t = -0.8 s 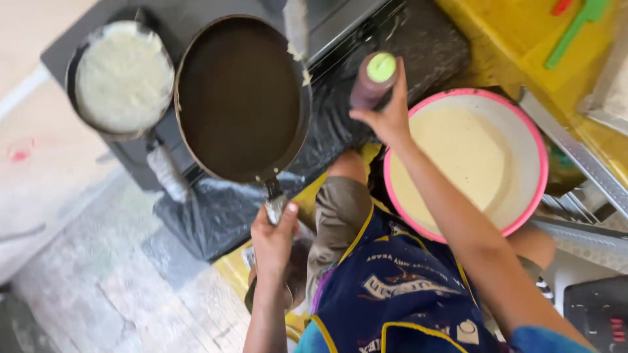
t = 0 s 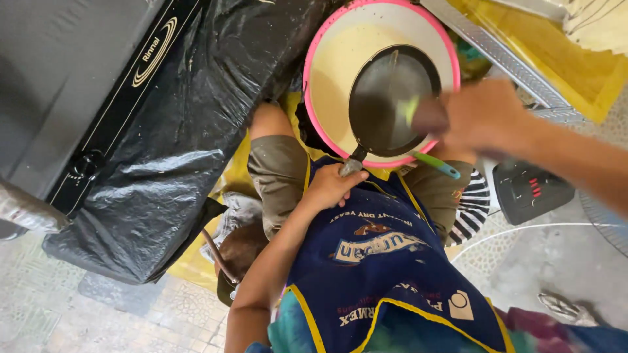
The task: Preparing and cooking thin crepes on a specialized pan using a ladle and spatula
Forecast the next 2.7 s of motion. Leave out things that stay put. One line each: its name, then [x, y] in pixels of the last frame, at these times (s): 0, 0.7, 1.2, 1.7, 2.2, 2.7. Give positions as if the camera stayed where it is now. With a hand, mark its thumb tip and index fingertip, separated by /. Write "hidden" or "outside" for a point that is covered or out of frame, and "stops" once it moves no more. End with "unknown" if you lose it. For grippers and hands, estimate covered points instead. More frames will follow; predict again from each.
black crepe pan with wrapped handle: [394, 101] [261, 65] [182, 86] [423, 29] [534, 179] [550, 133]
squeeze bottle with green cap: [434, 116] [395, 11] [323, 7] [252, 3] stops
green plastic spatula: outside outside outside outside [598, 221] [586, 185]
left hand: [363, 176]/[353, 187] [285, 193]/[283, 187] [268, 214]/[266, 198] [384, 134]/[377, 141] [470, 210]/[451, 213] [445, 186]/[431, 197]
right hand: [443, 133]/[460, 109] [375, 43]/outside outside [540, 23]/[548, 1] [543, 239]/[547, 235] [522, 208]/[526, 199]

